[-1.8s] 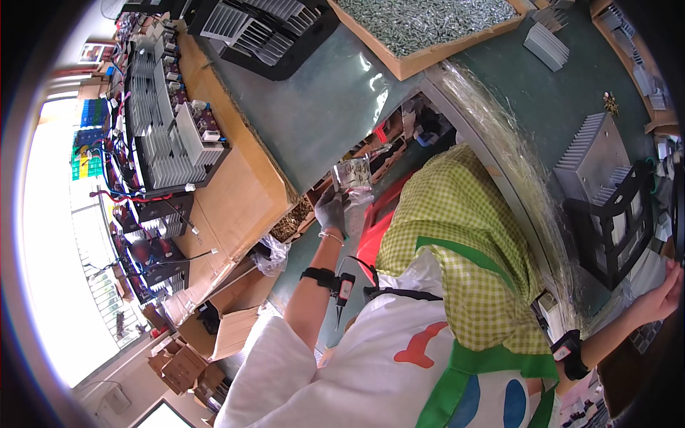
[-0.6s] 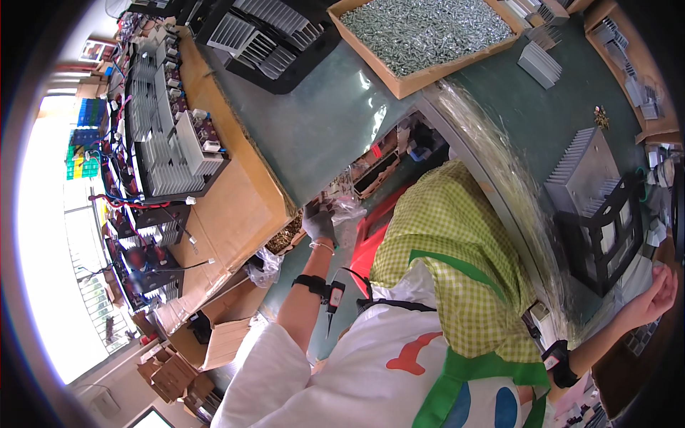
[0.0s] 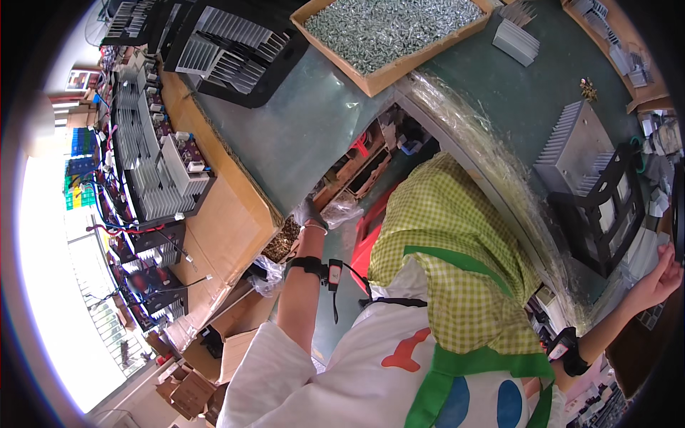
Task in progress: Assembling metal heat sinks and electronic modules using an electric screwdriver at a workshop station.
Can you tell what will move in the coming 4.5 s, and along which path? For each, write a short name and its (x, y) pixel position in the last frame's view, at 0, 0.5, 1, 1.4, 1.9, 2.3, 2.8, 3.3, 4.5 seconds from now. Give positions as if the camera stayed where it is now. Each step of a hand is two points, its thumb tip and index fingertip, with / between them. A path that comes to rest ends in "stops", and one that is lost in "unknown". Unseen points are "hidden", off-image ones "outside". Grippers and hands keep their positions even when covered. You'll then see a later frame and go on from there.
black frame with metal heat sinks: (589, 188) (589, 188) (589, 188) (596, 197) (607, 194) (618, 196) (609, 194) (621, 193) (621, 193)
left hand: (312, 197)/(292, 193) (308, 184)/(302, 177) (443, 186)/(445, 167) (624, 166)/(623, 124) (614, 168)/(620, 131) (624, 177)/(620, 128) (621, 171)/(616, 128) (433, 31)/(453, 4) (620, 215)/(629, 213)

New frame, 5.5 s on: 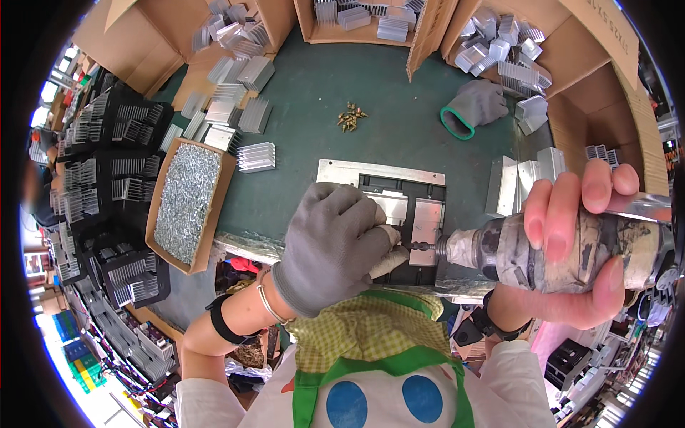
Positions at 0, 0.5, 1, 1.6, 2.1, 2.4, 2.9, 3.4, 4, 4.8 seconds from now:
black frame with metal heat sinks: (392, 210) (392, 210) (392, 210) (392, 210) (389, 224) (390, 224) (405, 221) (405, 221) (387, 226) (382, 225)
tape-wrapped power screwdriver: (562, 251) (550, 266) (536, 230) (528, 231) (498, 227) (526, 227) (559, 240) (556, 264) (533, 242) (496, 227)
left hand: (393, 257)/(386, 234) (400, 268)/(397, 242) (386, 285)/(394, 191) (381, 276)/(380, 191) (381, 282)/(399, 197) (381, 280)/(397, 197) (404, 252)/(410, 214) (415, 256)/(406, 234) (385, 275)/(393, 182) (377, 269)/(383, 198)
right hand: (612, 297)/(617, 158) (598, 320)/(610, 182) (547, 236)/(549, 133) (556, 263)/(558, 142) (476, 233)/(485, 127) (516, 230)/(520, 117) (581, 254)/(578, 130) (601, 318)/(622, 170) (535, 247)/(540, 139) (462, 233)/(458, 121)

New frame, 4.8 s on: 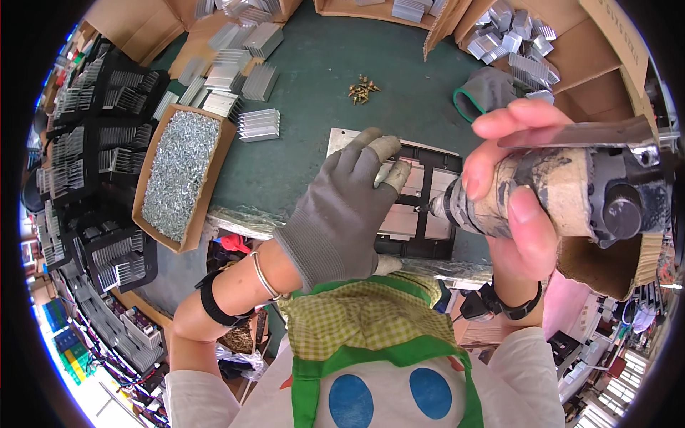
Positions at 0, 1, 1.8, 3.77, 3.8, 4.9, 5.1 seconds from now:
black frame with metal heat sinks: (400, 199) (433, 192) hidden (391, 187) (391, 186) (423, 178) (423, 178)
tape-wrapped power screwdriver: (551, 195) (643, 216) (579, 141) (540, 97) (556, 111) (598, 224) (598, 222)
left hand: (389, 248)/(401, 171) (416, 216)/(417, 190) (397, 197)/(405, 174) (391, 191)/(386, 127) (390, 192)/(385, 127) (428, 217)/(432, 200) (430, 223)/(438, 199)
right hand: (514, 201)/(502, 94) (621, 242)/(630, 102) (528, 177)/(590, 80) (499, 97)/(480, 11) (522, 105)/(497, 12) (646, 270)/(649, 136) (643, 267)/(644, 123)

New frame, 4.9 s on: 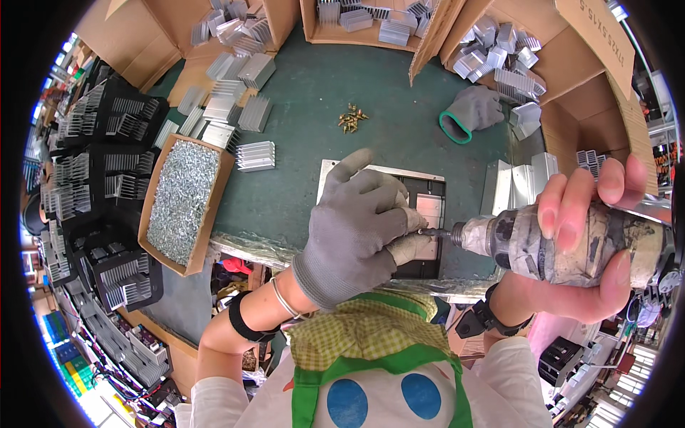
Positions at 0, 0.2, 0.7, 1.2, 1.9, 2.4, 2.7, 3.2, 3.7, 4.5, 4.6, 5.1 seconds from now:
black frame with metal heat sinks: (407, 205) (407, 205) (386, 220) (383, 215) (365, 234) stops
tape-wrapped power screwdriver: (567, 244) (567, 243) (554, 173) (538, 166) (562, 164) (542, 160) (531, 147) (520, 146) (516, 145) (534, 219) stops
left hand: (413, 241)/(415, 226) (415, 246)/(421, 224) (377, 218)/(365, 153) (371, 217)/(368, 160) (189, 227)/(183, 207) (186, 217)/(186, 207) (186, 212)/(190, 202) (191, 208)/(192, 202) (190, 204)/(186, 196) (402, 236)/(410, 207) (400, 235)/(406, 204) (402, 245)/(408, 221)
right hand: (620, 284)/(624, 152) (615, 282)/(618, 140) (548, 163)/(544, 97) (520, 157)/(522, 93) (580, 152)/(569, 98) (548, 144)/(544, 102) (522, 133)/(520, 99) (507, 134)/(504, 103) (500, 133)/(500, 104) (607, 222)/(594, 162) (606, 224)/(593, 160) (614, 237)/(599, 161)

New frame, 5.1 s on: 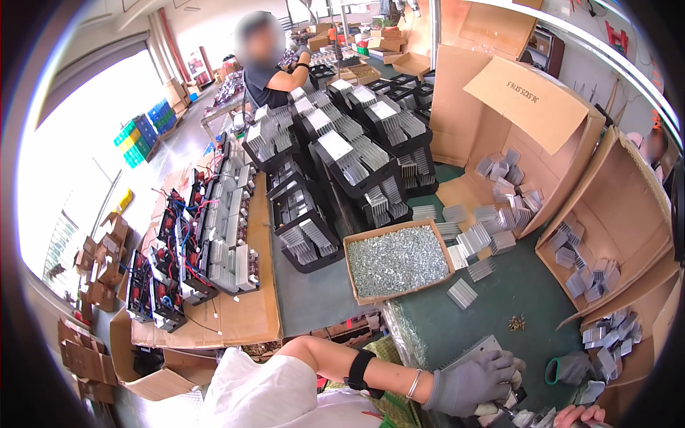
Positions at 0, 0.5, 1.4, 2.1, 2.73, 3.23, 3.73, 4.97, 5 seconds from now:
tape-wrapped power screwdriver: (554, 422) (554, 423) outside (538, 427) outside (542, 418) (543, 410) (540, 399) (540, 398)
left hand: (482, 405)/(497, 397) (478, 407)/(495, 396) (461, 413)/(474, 405) (462, 411)/(476, 399) (466, 418)/(488, 406) (473, 414)/(482, 403) (448, 409)/(489, 388) stops
right hand: outside/(599, 410) outside/(597, 410) outside/(574, 414) outside/(569, 411) outside/(571, 411) outside/(564, 406) (538, 425)/(559, 395) (532, 405)/(555, 369) (534, 403)/(557, 367)

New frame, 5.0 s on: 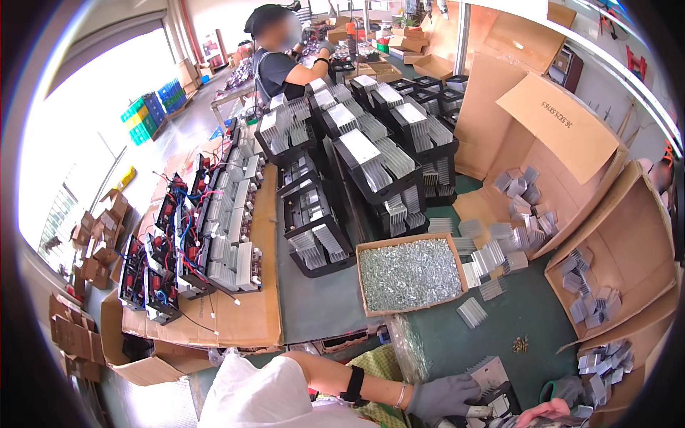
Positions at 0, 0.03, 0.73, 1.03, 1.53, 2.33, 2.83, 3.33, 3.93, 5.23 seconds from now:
tape-wrapped power screwdriver: (541, 424) (541, 423) outside outside outside outside outside outside outside outside
left hand: (444, 424)/(492, 408) (445, 423)/(492, 407) outside/(487, 412) outside/(487, 410) outside/(488, 411) (453, 427)/(493, 403) (450, 427)/(490, 403) (448, 426)/(491, 402) (423, 303)/(425, 284) (445, 427)/(491, 400)
right hand: outside/(557, 396) outside/(559, 395) outside/(555, 400) outside/(556, 406) outside/(555, 398) (533, 420)/(558, 393) (530, 420)/(555, 391) outside/(566, 403) outside outside/(536, 421)

